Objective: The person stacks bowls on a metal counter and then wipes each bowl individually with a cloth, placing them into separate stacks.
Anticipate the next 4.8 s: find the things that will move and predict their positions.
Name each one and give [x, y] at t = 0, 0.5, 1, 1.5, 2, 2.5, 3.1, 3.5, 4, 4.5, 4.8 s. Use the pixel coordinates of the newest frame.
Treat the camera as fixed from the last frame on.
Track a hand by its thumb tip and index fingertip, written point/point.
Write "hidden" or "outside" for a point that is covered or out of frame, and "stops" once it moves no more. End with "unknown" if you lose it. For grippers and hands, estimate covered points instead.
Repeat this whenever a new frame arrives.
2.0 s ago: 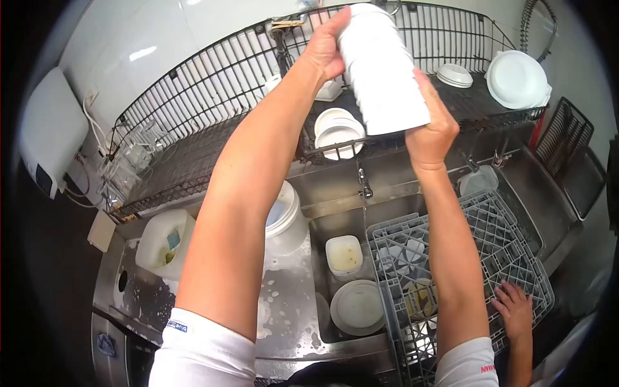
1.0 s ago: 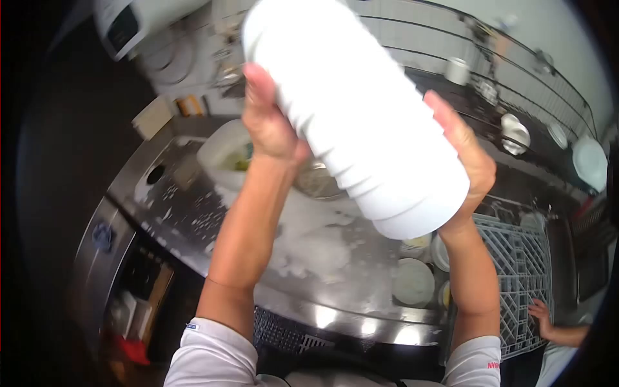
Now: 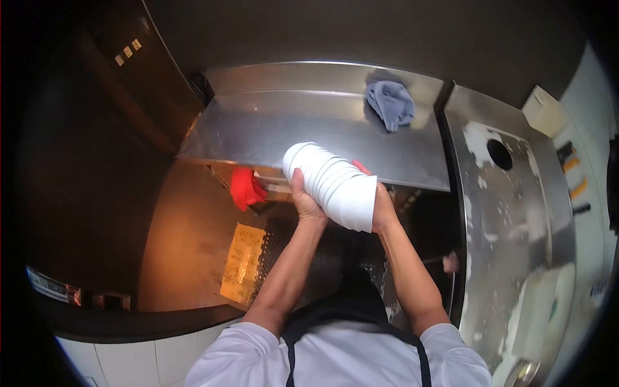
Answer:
stack of white bowls: [309, 169] [299, 94] [292, 85] [286, 86] [282, 84] [286, 85] stops
stack of white bowls: [349, 199] [337, 114] [311, 97] [302, 88] [298, 91] [329, 104] [327, 86] stops
left hand: [293, 171]/[314, 158] [283, 95]/[298, 94] [281, 84]/[296, 87] [276, 83]/[292, 88] [271, 83]/[288, 83] [271, 85]/[285, 79] [272, 83]/[293, 85] [274, 91]/[283, 98] [253, 106]/[254, 106] [255, 122]/[255, 123] [263, 128]/[263, 129]
right hand: [359, 177]/[352, 165] [341, 100]/[329, 97] [312, 87]/[318, 86] [305, 81]/[311, 84] [303, 87]/[311, 84] [336, 98]/[334, 101] [332, 86]/[333, 95] [336, 78]/[342, 96] [327, 100]/[326, 107] [350, 111]/[341, 119] [355, 112]/[343, 121]

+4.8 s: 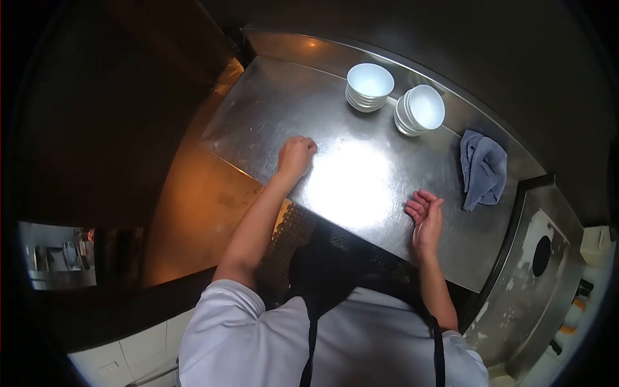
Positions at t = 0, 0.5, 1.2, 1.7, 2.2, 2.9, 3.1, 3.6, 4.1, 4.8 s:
blue-grey cloth: [483, 167] [483, 167] [482, 157] [429, 194] [450, 194] [448, 242] [451, 241] [446, 211] [426, 204] [410, 186]
white bowl: [370, 81] [370, 81] [370, 81] [370, 81] [370, 81] [370, 81] [370, 81] [372, 70] [391, 182] [374, 157]
left hand: [314, 151]/[313, 151] [268, 275]/[273, 278] [276, 260]/[263, 258] [379, 185]/[383, 155] [436, 214]/[449, 192] [435, 146]/[444, 120] [411, 128]/[411, 111] [371, 74]/[369, 82] [400, 155]/[406, 157] [389, 145]/[396, 137]
right hand: [443, 199]/[421, 193] [449, 192]/[421, 187] [488, 168]/[480, 166] [453, 181]/[438, 175] [535, 227]/[519, 188] [497, 244]/[490, 221] [508, 225]/[499, 202] [450, 190]/[447, 174] [412, 194]/[412, 177] [379, 178]/[380, 175]

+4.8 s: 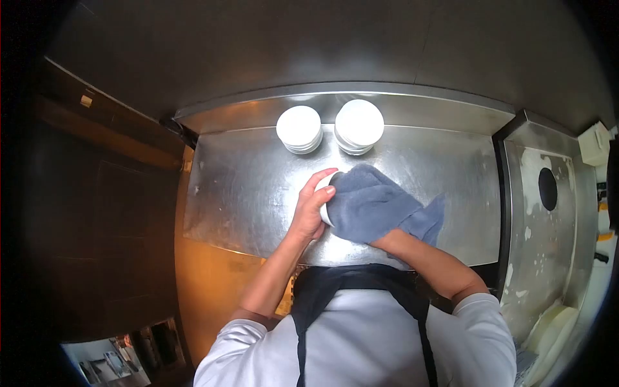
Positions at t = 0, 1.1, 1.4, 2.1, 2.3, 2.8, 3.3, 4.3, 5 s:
blue-grey cloth: [377, 205] [373, 215] [368, 206] [361, 214] [360, 211] [357, 207] [341, 211] [368, 219] [368, 206]
white bowl: [327, 198] [321, 196] [316, 200] [313, 204] [312, 199] [304, 216] [313, 199] [336, 187] [328, 192]
left hand: [331, 187]/[337, 172] [321, 191]/[329, 175] [315, 176]/[329, 178] [313, 184]/[326, 177] [300, 194]/[322, 177] [303, 199]/[328, 191] [291, 174]/[314, 172] [343, 215]/[344, 208] [325, 207]/[331, 193]
right hand: [336, 219]/[337, 216] [317, 235]/[319, 215] [322, 226]/[319, 212] [316, 231]/[311, 209] [319, 233]/[315, 212] [331, 234]/[319, 215] [330, 216]/[325, 203] [362, 203]/[362, 185] [357, 194]/[357, 176]

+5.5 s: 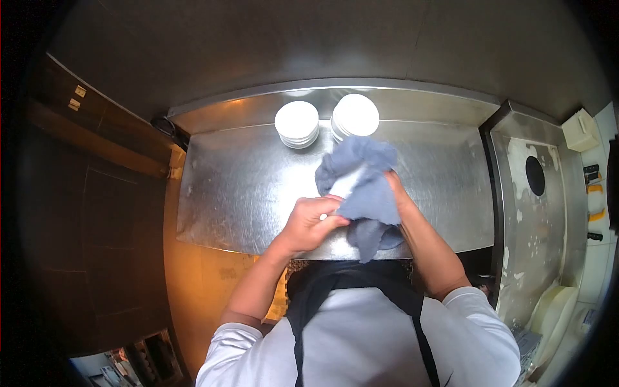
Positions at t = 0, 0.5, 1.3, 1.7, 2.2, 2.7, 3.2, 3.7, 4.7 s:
blue-grey cloth: [366, 192] [353, 197] [356, 201] [348, 192] [381, 222] [425, 214] [408, 213] [360, 198] [333, 210]
white bowl: [343, 187] [316, 194] [322, 196] [322, 181] [258, 164] [240, 135] stops
white bowl: [296, 119] [296, 119] [296, 119] [296, 119] [296, 119] [296, 119] [295, 114] [301, 134] [317, 180]
left hand: [341, 218]/[343, 209] [322, 185]/[328, 166] [316, 201]/[325, 195] [330, 222]/[341, 212] [272, 184]/[275, 178] [283, 140]/[276, 121] [303, 131]/[298, 137] [353, 204]/[349, 204] [309, 166]/[328, 164]
right hand: [365, 167]/[354, 167] [326, 214]/[317, 191] [359, 167]/[354, 159] [354, 170]/[342, 172] [400, 172]/[371, 170] [475, 175]/[440, 165] [438, 174]/[406, 182] [367, 180]/[360, 173] [325, 219]/[313, 203]

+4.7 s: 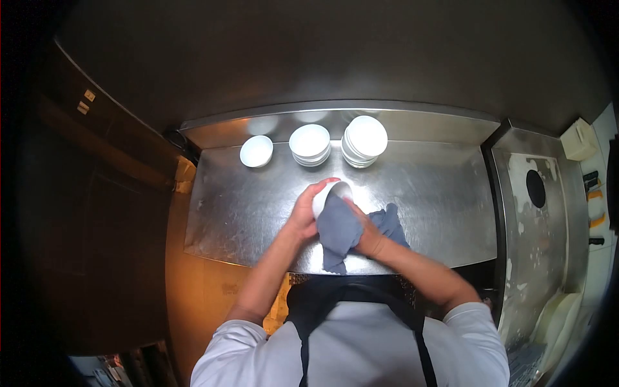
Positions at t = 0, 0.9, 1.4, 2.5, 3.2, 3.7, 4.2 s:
blue-grey cloth: [344, 226] [362, 212] [353, 201] [344, 207] [348, 240] [367, 224] [340, 188]
white bowl: [330, 197] [323, 197] [329, 212] [323, 202] [324, 199] [341, 206] hidden
left hand: [323, 184]/[341, 182] [301, 183]/[324, 179] [333, 185]/[350, 189] [321, 177]/[334, 181] [312, 178]/[328, 180] [320, 202]/[331, 199] [341, 211]/[342, 202]
right hand: [337, 235]/[325, 219] [366, 209]/[371, 199] [343, 239]/[337, 218] [319, 226]/[321, 209] [328, 217]/[330, 209] [386, 167]/[382, 182] [326, 215]/[326, 194]

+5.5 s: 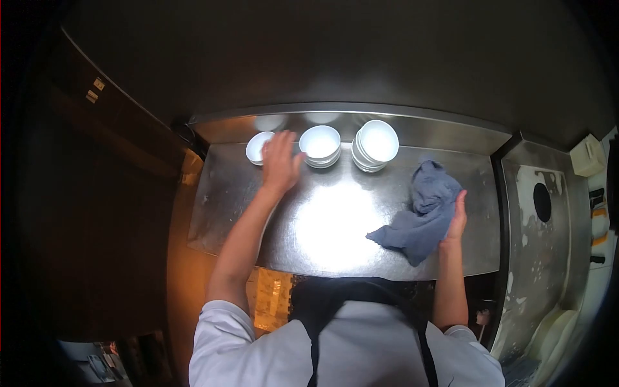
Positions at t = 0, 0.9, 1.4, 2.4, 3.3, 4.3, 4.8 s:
blue-grey cloth: [424, 213] [370, 237] [359, 245] [356, 213] [351, 227] [364, 243] [378, 212]
white bowl: [319, 142] [365, 219] [344, 215] [335, 207] [327, 195] [350, 212] [339, 206]
left hand: [301, 152]/[294, 135] [368, 211]/[358, 223] [347, 192]/[358, 187] [327, 182]/[355, 186] [315, 181]/[338, 178] [329, 193]/[345, 193] [333, 201]/[339, 194]
right hand: [467, 190]/[443, 182] [387, 196]/[373, 200] [341, 239]/[339, 218] [345, 227]/[347, 200] [363, 204]/[360, 192] [364, 218]/[359, 205] [387, 205]/[393, 196]

